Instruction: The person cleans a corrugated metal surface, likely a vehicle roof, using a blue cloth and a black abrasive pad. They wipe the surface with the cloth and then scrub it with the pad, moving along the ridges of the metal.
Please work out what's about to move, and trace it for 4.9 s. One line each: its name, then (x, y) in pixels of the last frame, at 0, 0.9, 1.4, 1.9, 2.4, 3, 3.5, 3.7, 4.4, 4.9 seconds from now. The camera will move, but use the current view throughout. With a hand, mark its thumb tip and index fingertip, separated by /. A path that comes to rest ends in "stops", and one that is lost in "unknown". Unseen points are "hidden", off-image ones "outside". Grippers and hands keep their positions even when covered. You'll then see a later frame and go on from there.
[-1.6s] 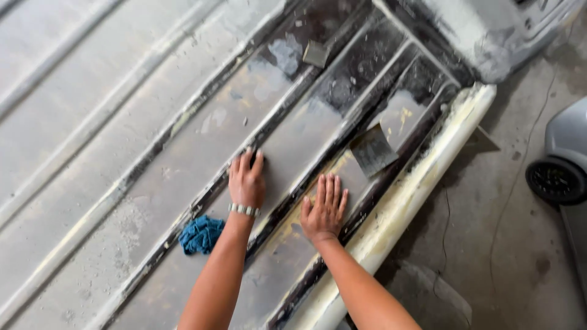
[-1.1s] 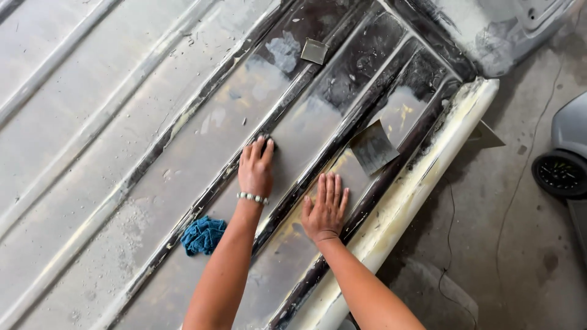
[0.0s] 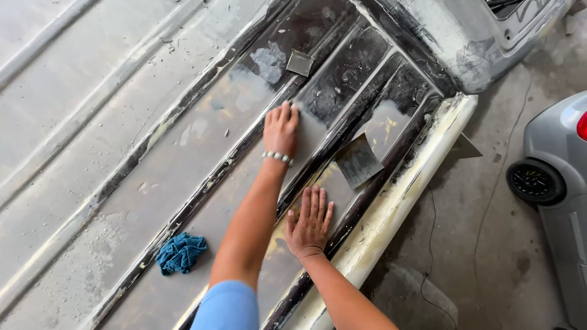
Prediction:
black sanding block: (289, 110) (302, 96) (302, 95) (298, 107) (314, 95) (313, 94) (314, 93) (293, 117) (273, 173) (268, 172)
left hand: (293, 121)/(293, 106) (307, 104)/(306, 94) (306, 106)/(307, 90) (301, 121)/(304, 103) (316, 106)/(315, 91) (313, 106)/(314, 92) (318, 99)/(316, 92) (301, 127)/(301, 112) (254, 210)/(230, 184) (252, 207)/(228, 180)
right hand: (292, 210)/(310, 187) (291, 212)/(309, 189) (294, 213)/(313, 189) (292, 217)/(311, 193) (293, 213)/(312, 190) (294, 214)/(312, 191) (294, 217)/(312, 191) (295, 217)/(311, 194) (300, 222)/(317, 199) (276, 182)/(258, 163)

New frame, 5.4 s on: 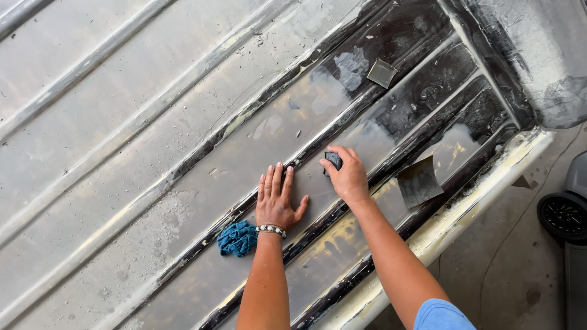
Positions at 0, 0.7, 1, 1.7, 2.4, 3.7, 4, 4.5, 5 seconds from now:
black sanding block: (333, 160) (330, 159) (329, 155) (352, 139) (381, 117) (374, 125) (362, 130) (377, 108) (369, 127)
right hand: (323, 163)/(331, 148) (327, 178)/(328, 145) (322, 170)/(326, 150) (343, 148)/(347, 131) (363, 122)/(375, 113) (358, 129)/(368, 120) (352, 131)/(361, 120) (366, 106)/(378, 102) (354, 128)/(364, 119)

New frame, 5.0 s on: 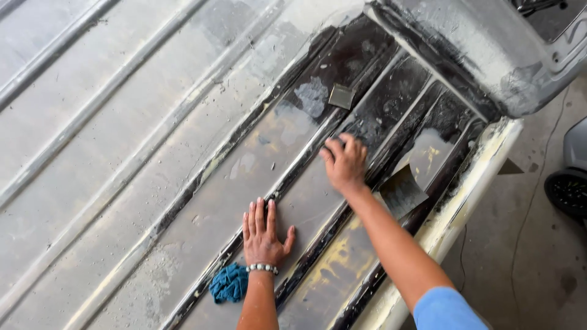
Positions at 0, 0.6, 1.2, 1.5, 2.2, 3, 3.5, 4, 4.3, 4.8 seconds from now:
black sanding block: (334, 147) (314, 166) (351, 120) (317, 160) (301, 184) (290, 203) (307, 179) (288, 196) (292, 194) (295, 188)
left hand: (291, 224)/(270, 197) (293, 223)/(271, 195) (293, 223)/(272, 196) (291, 223)/(270, 196) (280, 224)/(271, 199) (269, 241)/(254, 222) (264, 242)/(249, 221) stops
right hand: (320, 151)/(327, 141) (307, 169)/(313, 160) (335, 126)/(341, 122) (306, 167)/(310, 158) (293, 183)/(300, 175) (285, 205)/(290, 194) (295, 183)/(302, 174) (283, 194)/(290, 187) (284, 191)/(291, 185) (279, 198)/(283, 189)

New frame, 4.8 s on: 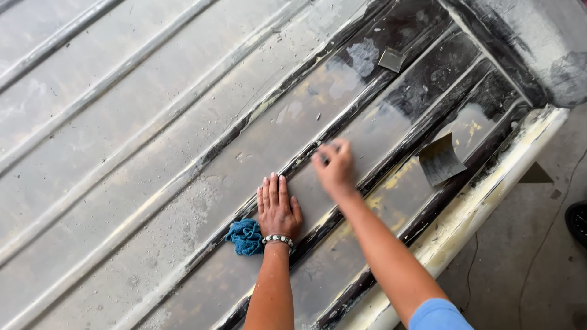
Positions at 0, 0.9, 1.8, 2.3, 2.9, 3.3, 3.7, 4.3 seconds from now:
black sanding block: (328, 153) (323, 157) (319, 152) (355, 124) (363, 119) (375, 100) (384, 106) (345, 138)
right hand: (311, 161)/(316, 153) (307, 167)/(312, 155) (309, 160)/(313, 149) (339, 129)/(344, 122) (344, 129)/(345, 122) (355, 112)/(360, 103) (367, 110)/(373, 105) (331, 143)/(336, 140)

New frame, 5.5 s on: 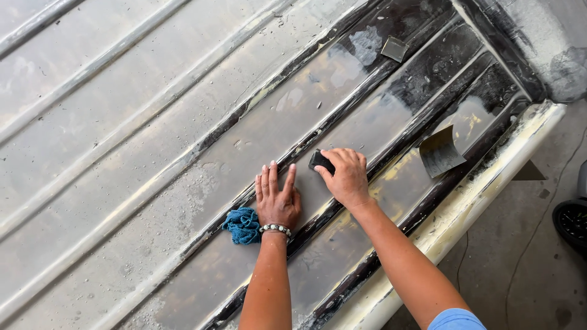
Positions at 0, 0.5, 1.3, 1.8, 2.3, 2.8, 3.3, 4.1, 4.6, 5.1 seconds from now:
black sanding block: (321, 162) (317, 160) (310, 172) (321, 159) (301, 184) (301, 184) (295, 187) (310, 172) (319, 156) (302, 166)
left hand: (292, 190)/(290, 164) (293, 191)/(293, 168) (284, 195)/(281, 171) (282, 195)/(279, 172) stops
right hand: (317, 169)/(323, 152) (315, 163)/(320, 152) (306, 175)/(311, 168) (316, 161)/(321, 160) (325, 164)/(333, 144) (329, 161)/(337, 141) (287, 194)/(304, 172) (303, 175)/(307, 171) (301, 166)/(308, 163) (301, 163)/(307, 157)

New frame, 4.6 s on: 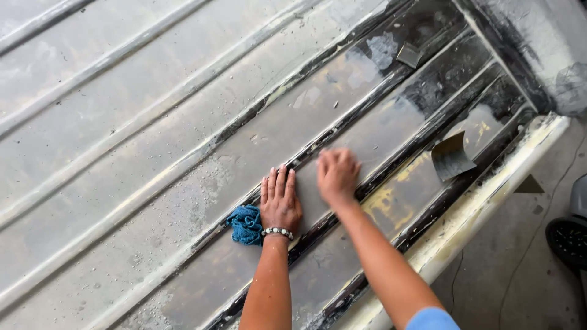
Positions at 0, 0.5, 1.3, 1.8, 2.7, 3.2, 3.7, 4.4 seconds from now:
black sanding block: (328, 158) (311, 167) (333, 154) (326, 155) (318, 161) (345, 141) (319, 162) (324, 167)
right hand: (310, 167)/(317, 163) (312, 163)/(317, 158) (323, 155)/(329, 150) (309, 166)/(313, 157) (315, 161)/(318, 156) (328, 149)/(330, 146) (318, 159)/(322, 156) (325, 165)/(328, 160)

